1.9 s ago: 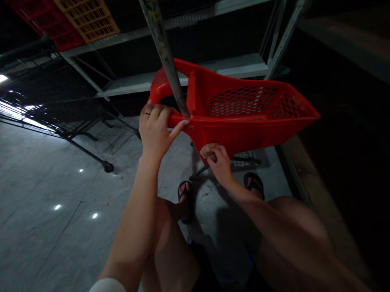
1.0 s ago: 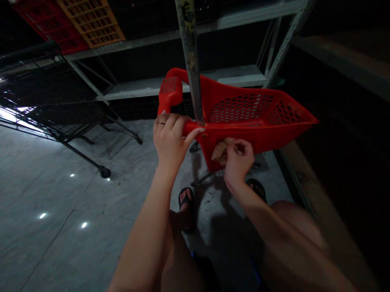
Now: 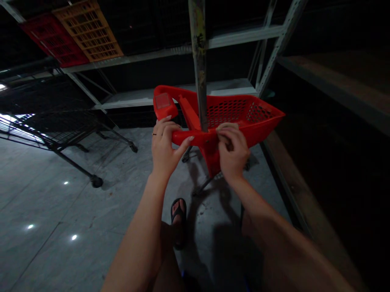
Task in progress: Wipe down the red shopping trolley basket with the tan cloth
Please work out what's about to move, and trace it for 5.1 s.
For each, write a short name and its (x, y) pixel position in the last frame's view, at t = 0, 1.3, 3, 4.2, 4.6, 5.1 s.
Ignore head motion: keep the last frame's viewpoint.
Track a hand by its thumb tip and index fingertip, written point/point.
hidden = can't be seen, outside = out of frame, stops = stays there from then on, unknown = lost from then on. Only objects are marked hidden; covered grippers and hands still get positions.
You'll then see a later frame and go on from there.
red shopping trolley: (222, 126) (202, 130) (213, 133) (226, 130) (225, 130) (235, 130)
tan cloth: (224, 140) (237, 140) (276, 133) (264, 138) (248, 133) (208, 139)
left hand: (193, 137)/(182, 129) (175, 129)/(171, 108) (168, 125)/(172, 131) (199, 139)/(202, 138) (253, 146)/(248, 118) (255, 124)/(248, 111)
right hand: (224, 140)/(219, 134) (247, 131)/(246, 122) (297, 113)/(273, 117) (205, 132)/(203, 114) (289, 108)/(272, 105) (275, 121)/(273, 135)

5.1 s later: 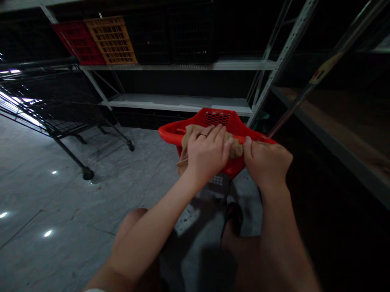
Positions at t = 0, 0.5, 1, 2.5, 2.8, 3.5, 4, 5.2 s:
red shopping trolley: (218, 142) (217, 153) (221, 154) (218, 168) (216, 161) (217, 166) (213, 170) (212, 185)
tan cloth: (194, 146) (188, 155) (189, 165) (188, 175) (181, 175) (246, 220) (188, 185) (192, 178)
left hand: (230, 139)/(228, 128) (187, 140)/(187, 142) (245, 151)/(240, 141) (186, 173)/(184, 165) (188, 158)/(180, 166) (258, 240)/(237, 203) (190, 170)/(196, 164) (187, 169)/(202, 177)
right hand: (247, 139)/(249, 151) (259, 150)/(259, 159) (261, 155)/(260, 163) (278, 172)/(276, 183) (277, 159)/(277, 169) (262, 165)/(262, 183) (259, 169)/(257, 183) (260, 229)/(269, 240)

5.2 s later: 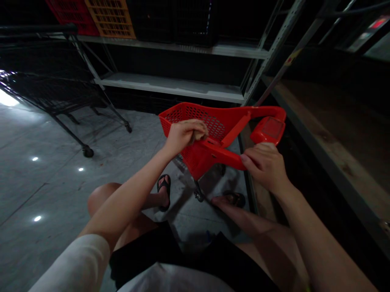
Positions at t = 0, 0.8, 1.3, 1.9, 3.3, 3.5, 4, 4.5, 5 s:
red shopping trolley: (213, 135) (217, 141) (221, 141) (224, 138) (219, 131) (217, 134) (210, 138) stops
tan cloth: (199, 134) (228, 153) (239, 142) (248, 132) (244, 108) (238, 116) (219, 142) (233, 139) (191, 139)
left hand: (195, 128)/(206, 132) (235, 146)/(245, 145) unknown
right hand: (241, 153)/(246, 164) (269, 162)/(270, 174) (271, 162)/(272, 175) (276, 146)/(277, 156) (263, 135)/(261, 145) (263, 134)/(261, 142) (264, 136)/(264, 141) (264, 133)/(265, 137) (263, 135)/(262, 141)

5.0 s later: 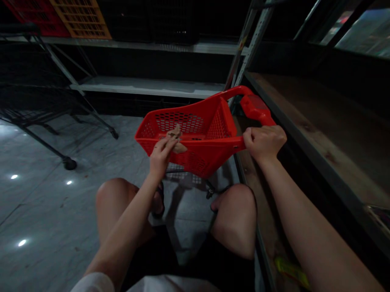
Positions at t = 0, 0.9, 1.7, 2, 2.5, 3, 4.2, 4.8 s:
red shopping trolley: (196, 136) (199, 134) (198, 133) (199, 134) (201, 134) (202, 133) (201, 133) (212, 123)
tan cloth: (177, 140) (170, 144) (211, 162) (194, 154) (186, 156) (198, 155) (148, 139) (202, 154)
left hand: (172, 147)/(177, 141) (172, 152)/(173, 149) (215, 166)/(215, 167) (190, 156)/(193, 156) (182, 158)/(187, 155) (194, 160)/(197, 153) (143, 141)/(147, 137) (197, 159)/(198, 152)
right hand: (249, 131)/(249, 136) (248, 132)/(248, 137) (247, 134)/(250, 137) (246, 134)/(250, 139) (245, 133)/(250, 138) (247, 133)/(251, 136) (252, 126)/(256, 132) (202, 142)/(203, 149)

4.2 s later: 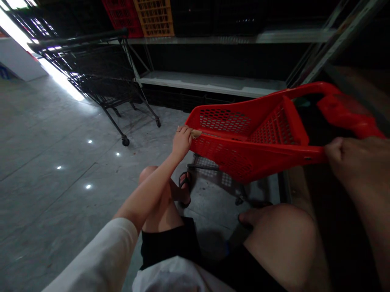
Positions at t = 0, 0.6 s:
red shopping trolley: (250, 136) (271, 128)
tan cloth: (194, 133) (251, 161)
left hand: (189, 134)/(193, 132) (244, 164)/(245, 157)
right hand: (333, 141)/(338, 150) (252, 147)/(250, 155)

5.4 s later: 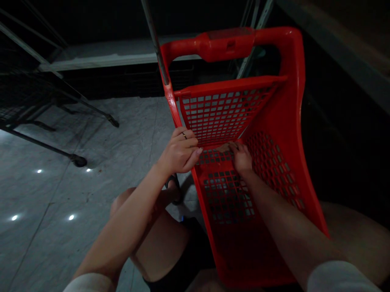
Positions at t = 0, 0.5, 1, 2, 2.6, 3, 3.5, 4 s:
red shopping trolley: (244, 162) (244, 162) (241, 162) (237, 152) (236, 151) (235, 150) stops
tan cloth: (227, 148) hidden hidden (206, 102) (186, 99) (200, 109) (212, 119) (217, 115)
right hand: (233, 152)/(226, 144) (196, 161)/(187, 156) (201, 151)/(195, 145) (206, 108)/(202, 99) (189, 106)/(182, 98) unknown

